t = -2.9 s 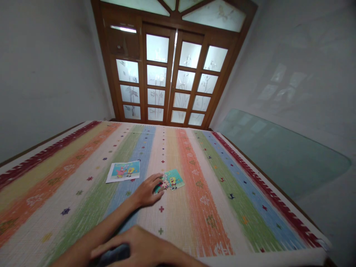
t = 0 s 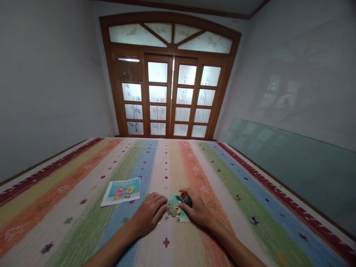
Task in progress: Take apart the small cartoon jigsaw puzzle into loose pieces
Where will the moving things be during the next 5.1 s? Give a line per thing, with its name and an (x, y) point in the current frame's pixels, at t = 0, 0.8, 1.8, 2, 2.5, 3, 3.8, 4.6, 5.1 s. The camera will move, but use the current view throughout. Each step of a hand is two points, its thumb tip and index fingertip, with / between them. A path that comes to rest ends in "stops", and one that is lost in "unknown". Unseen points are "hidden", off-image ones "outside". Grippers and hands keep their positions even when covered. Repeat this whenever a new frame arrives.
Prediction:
right hand: (181, 204)/(179, 193) (182, 202)/(177, 196) (181, 200)/(176, 198) (181, 197)/(179, 194) (182, 199)/(178, 196) (176, 212)/(174, 199) (173, 215)/(179, 209) (174, 215)/(181, 213) (175, 209)/(182, 212)

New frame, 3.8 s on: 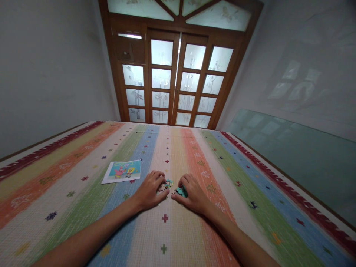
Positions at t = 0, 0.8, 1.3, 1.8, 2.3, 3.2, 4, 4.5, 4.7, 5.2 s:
small cartoon jigsaw puzzle: (171, 187) (170, 188) (167, 188) (177, 192) (165, 193) (163, 191) (164, 190) stops
left hand: (168, 191)/(167, 186) (167, 191)/(170, 185) (167, 190)/(165, 187) (169, 191)/(169, 182) (164, 178)/(163, 174) (158, 199)/(163, 175) (154, 198)/(152, 186) (153, 192)/(158, 179) (153, 185)/(157, 179) (152, 185)/(156, 184)
right hand: (172, 196)/(179, 190) (173, 196)/(180, 194) (174, 190)/(181, 194) (182, 209)/(181, 191) (174, 192)/(173, 187) (172, 197)/(166, 186) (182, 196)/(175, 185) (186, 196)/(178, 188) (185, 192)/(180, 190) (183, 185)/(181, 183)

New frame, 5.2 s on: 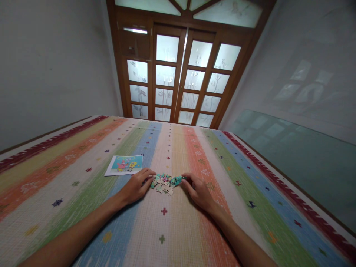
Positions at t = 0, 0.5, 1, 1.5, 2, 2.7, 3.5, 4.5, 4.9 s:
left hand: (152, 179)/(157, 178) (152, 179)/(158, 179) (152, 178)/(158, 174) (154, 183)/(154, 185) (153, 179)/(159, 178) (166, 190)/(166, 192) (161, 184)/(167, 184) (160, 188)/(167, 175) (166, 193)/(171, 186)
right hand: (183, 181)/(180, 179) (184, 180)/(180, 176) (179, 188)/(176, 181) (184, 178)/(181, 180) (183, 180)/(179, 181) (175, 186)/(170, 186) (179, 180)/(175, 181) (177, 187)/(173, 180) (174, 187)/(171, 186)

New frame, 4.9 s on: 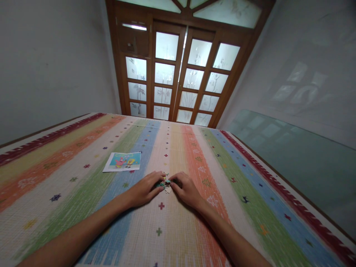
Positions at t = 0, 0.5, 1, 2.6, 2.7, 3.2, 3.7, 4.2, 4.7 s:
cartoon picture sheet: (123, 162) (123, 162) (123, 162) (114, 165) (108, 174) (107, 177) stops
left hand: (163, 189)/(168, 182) (164, 191)/(167, 174) (165, 193)/(166, 172) (131, 178)/(134, 168) (124, 185)/(128, 173) unknown
right hand: (171, 184)/(169, 183) (173, 181)/(168, 173) (168, 178)/(165, 164) (177, 179)/(171, 175) (177, 180)/(171, 175) (179, 178)/(173, 176) (179, 179)/(172, 176) (186, 177)/(178, 173) (184, 175)/(177, 175)

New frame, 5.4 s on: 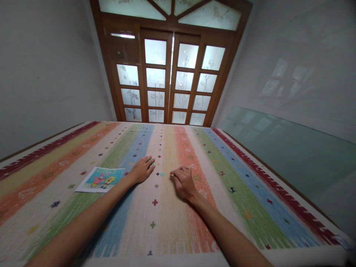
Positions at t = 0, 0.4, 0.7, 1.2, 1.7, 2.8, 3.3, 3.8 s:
small cartoon jigsaw puzzle: (149, 164) (150, 162) (149, 161) (146, 159) (148, 157) hidden (139, 159) (139, 159)
left hand: (154, 166)/(155, 161) (157, 165)/(154, 154) (158, 167)/(155, 156) (150, 160)/(146, 154) (149, 158)/(150, 155) (148, 156)/(148, 154) (128, 147)/(129, 147) (132, 174)/(134, 169)

